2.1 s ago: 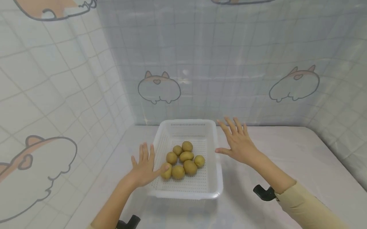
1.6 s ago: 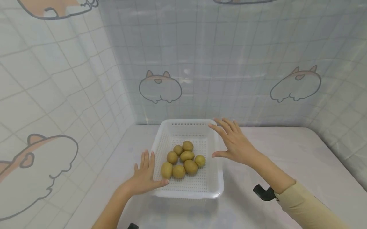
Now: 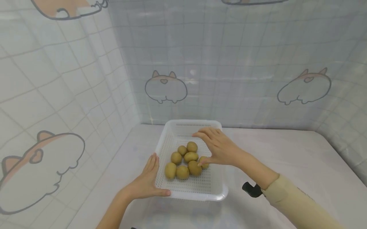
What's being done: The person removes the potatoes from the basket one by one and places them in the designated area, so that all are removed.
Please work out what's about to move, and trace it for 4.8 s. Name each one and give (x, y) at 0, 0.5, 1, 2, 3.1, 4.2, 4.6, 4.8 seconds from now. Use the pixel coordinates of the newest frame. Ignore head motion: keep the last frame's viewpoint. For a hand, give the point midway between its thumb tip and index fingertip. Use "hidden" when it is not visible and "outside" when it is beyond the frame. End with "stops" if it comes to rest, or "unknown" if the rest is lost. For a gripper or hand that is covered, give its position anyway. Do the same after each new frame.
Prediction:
oval yellow potato: (171, 170) (171, 170) (171, 170) (171, 170) (169, 171) (168, 149) (171, 138) (174, 136)
right hand: (191, 151) (179, 153) (168, 152) (164, 165) (165, 174) (162, 151) (164, 140) (167, 138)

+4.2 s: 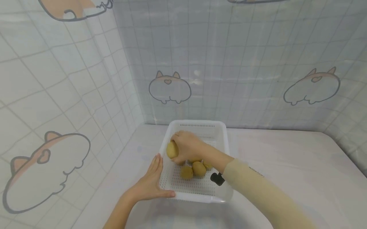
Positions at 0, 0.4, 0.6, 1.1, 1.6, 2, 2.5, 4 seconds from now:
oval yellow potato: (172, 149) (175, 139) (178, 137) (193, 132) (208, 128) (218, 127) (229, 126) (253, 132)
right hand: (166, 152) (168, 141) (172, 139) (186, 134) (201, 129) (211, 128) (223, 127) (249, 133)

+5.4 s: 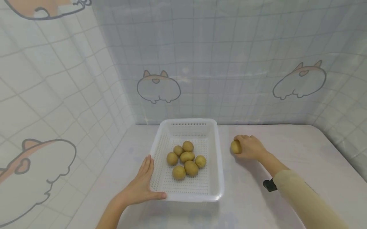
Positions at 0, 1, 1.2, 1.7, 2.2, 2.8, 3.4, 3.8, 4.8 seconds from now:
right hand: (232, 148) (232, 147) (233, 145) (228, 140) (219, 138) (214, 135) (200, 138) (189, 140) (163, 144)

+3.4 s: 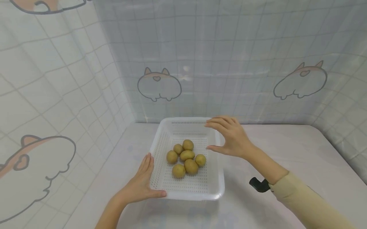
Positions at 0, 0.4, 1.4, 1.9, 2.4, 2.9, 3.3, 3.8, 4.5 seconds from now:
right hand: (201, 137) (190, 139) (164, 142) (155, 146) (155, 148) (160, 149) (160, 153) (164, 159) (165, 159)

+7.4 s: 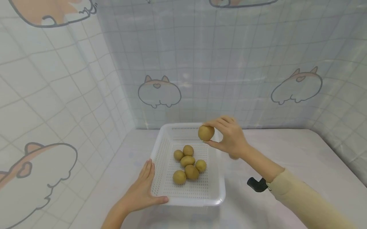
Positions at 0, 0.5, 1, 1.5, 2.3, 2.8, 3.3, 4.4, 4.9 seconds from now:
round brownish potato: (206, 132) (220, 133) (228, 139) (239, 141) (249, 148) (242, 159) (239, 166) (236, 165) (232, 168)
right hand: (200, 134) (214, 134) (223, 137) (233, 138) (244, 145) (238, 159) (235, 166) (234, 164) (240, 163)

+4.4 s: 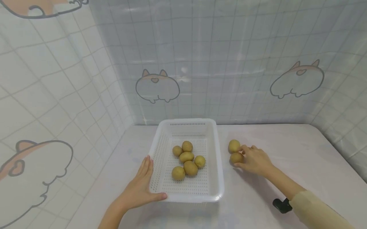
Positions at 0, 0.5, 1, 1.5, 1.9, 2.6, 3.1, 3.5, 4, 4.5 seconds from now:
right hand: (234, 160) (239, 158) (239, 152) (232, 144) (220, 145) (207, 147) (194, 147) (185, 151) (172, 152) (158, 153)

